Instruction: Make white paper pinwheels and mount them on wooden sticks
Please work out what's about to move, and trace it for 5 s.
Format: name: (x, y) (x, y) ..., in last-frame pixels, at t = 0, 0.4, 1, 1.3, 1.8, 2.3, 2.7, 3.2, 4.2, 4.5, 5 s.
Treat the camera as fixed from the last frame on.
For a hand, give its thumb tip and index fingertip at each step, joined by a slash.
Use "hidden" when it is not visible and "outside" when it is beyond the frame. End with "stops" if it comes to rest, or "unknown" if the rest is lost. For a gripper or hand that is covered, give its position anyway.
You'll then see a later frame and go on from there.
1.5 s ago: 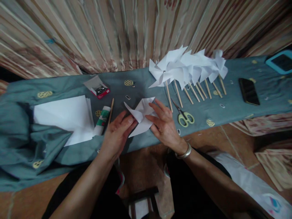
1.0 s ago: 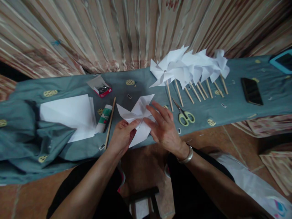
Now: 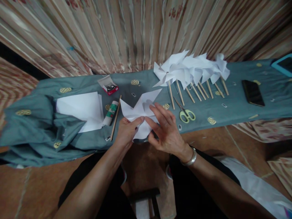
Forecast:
white paper pinwheel: (144, 115) (142, 114) (133, 112) (93, 102) (23, 103) (23, 105) (33, 105) (30, 108) (33, 109) (52, 106) (104, 104)
silver thumbtack: hidden hidden hidden hidden hidden hidden hidden hidden (111, 81) (121, 91) (141, 104)
left hand: (148, 117)/(145, 116) (145, 115)/(142, 112) (134, 114)/(130, 111) (95, 104)/(92, 103) (34, 104)/(20, 101) (33, 106)/(18, 100) (38, 108)/(25, 103) (35, 112)/(19, 107) (39, 112)/(28, 109) (57, 110)/(47, 106) (105, 108)/(103, 104)
right hand: (152, 132)/(144, 120) (152, 132)/(146, 119) (162, 110)/(157, 104) (139, 112)/(136, 112) (110, 88)/(109, 90) (109, 85)/(108, 86) (110, 87)/(109, 87) (108, 88)/(109, 87) (111, 81)/(111, 85) (123, 89)/(124, 90) (141, 108)/(145, 105)

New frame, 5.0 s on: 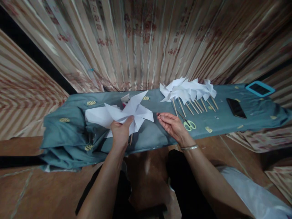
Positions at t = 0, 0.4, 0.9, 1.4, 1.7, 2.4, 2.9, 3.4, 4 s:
white paper pinwheel: (133, 114) (146, 115) (157, 115) (158, 115) (160, 116) stops
silver thumbtack: (158, 114) (161, 120) stops
left hand: (135, 116)/(131, 113) (148, 116)/(146, 114) (156, 118)/(155, 117) (158, 118)/(157, 117) (160, 119)/(159, 118) (161, 120)/(159, 119) stops
right hand: (158, 117)/(162, 115) (163, 125)/(163, 123) (163, 123)/(161, 122) (165, 123)/(163, 123) (164, 123)/(163, 122) stops

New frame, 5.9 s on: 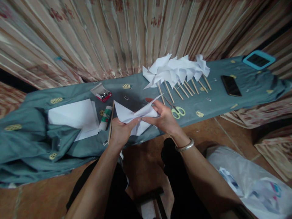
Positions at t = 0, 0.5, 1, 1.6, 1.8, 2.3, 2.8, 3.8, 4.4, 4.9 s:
white paper pinwheel: (138, 115) (138, 116) (137, 116) (136, 118) (138, 118) (139, 118) (138, 120) stops
left hand: (141, 118)/(137, 114) (140, 118)/(138, 115) (139, 118)/(137, 115) (141, 118)/(139, 116) (143, 119)/(140, 117) (144, 120)/(141, 118) (142, 121)/(140, 118) (144, 122)/(140, 120) stops
right hand: (141, 120)/(144, 101) (141, 119)/(144, 101) (141, 119)/(143, 102) (143, 120)/(144, 115) (144, 121)/(145, 117) (144, 122)/(147, 118) (142, 123)/(145, 119) (142, 124)/(145, 120) stops

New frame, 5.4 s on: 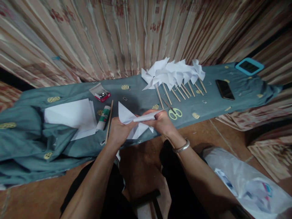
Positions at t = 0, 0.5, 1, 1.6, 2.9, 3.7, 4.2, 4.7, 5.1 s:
white paper pinwheel: (136, 120) (136, 120) (137, 119) (135, 121) (145, 122) (146, 125) (143, 128) (150, 123) (152, 124)
wooden stick: (109, 122) (109, 122) (109, 122) (109, 122) (110, 114) (112, 118) (126, 119) (141, 118) (145, 118)
left hand: (140, 121)/(138, 118) (139, 122)/(138, 118) (139, 121)/(137, 118) (137, 123)/(134, 120) (117, 127)/(118, 122) (111, 121)/(113, 114) (123, 124)/(128, 121) (132, 129)/(131, 137) (133, 131)/(134, 132)
right hand: (139, 122)/(142, 120) (139, 122)/(141, 120) (139, 123)/(140, 119) (138, 124)/(137, 122) (148, 123)/(147, 120) (151, 126)/(149, 123) (150, 127)/(146, 128) (160, 121)/(155, 118) (160, 123)/(158, 118)

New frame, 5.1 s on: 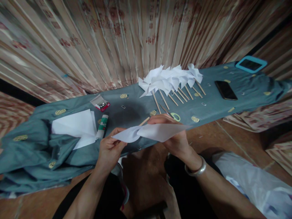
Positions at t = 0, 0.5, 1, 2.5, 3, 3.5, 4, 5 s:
white paper pinwheel: (144, 131) (144, 132) hidden (148, 141) (146, 135) (148, 130) (151, 127) (153, 119)
wooden stick: (139, 126) (140, 126) (141, 126) (133, 140) (132, 143) (135, 139) (137, 137) (139, 137)
left hand: (129, 138)/(130, 140) (128, 138)/(129, 140) (127, 138)/(128, 143) (124, 144)/(132, 142) (129, 143)/(134, 143) (131, 142)/(138, 138) (132, 144)/(136, 138) (138, 142)/(142, 140)

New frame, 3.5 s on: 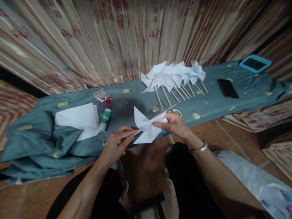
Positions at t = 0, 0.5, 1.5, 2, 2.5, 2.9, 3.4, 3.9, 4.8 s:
white paper pinwheel: (151, 123) (153, 121) (155, 114) (156, 112) (156, 112) (155, 111) (146, 103) (141, 97) (139, 96)
wooden stick: (138, 131) (139, 130) (141, 130) (140, 130) (140, 130) (140, 128) (136, 123) (134, 120) (135, 121)
silver thumbtack: hidden hidden hidden hidden hidden (155, 111) (146, 103) (141, 97) (139, 96)
left hand: (134, 135)/(140, 131) (135, 137)/(138, 132) (140, 135)/(144, 134) (138, 134)/(143, 131) (138, 135)/(143, 132) (138, 133)/(141, 131) (137, 128)/(138, 127) (137, 124)/(137, 122) (140, 125)/(138, 121)
right hand: (153, 126)/(153, 124) (155, 124)/(154, 120) (156, 114)/(156, 114) (157, 113)/(156, 110) (157, 114)/(156, 112) (157, 112)/(156, 111) (156, 112)/(155, 110) (151, 114)/(154, 114) (145, 116)/(147, 121)

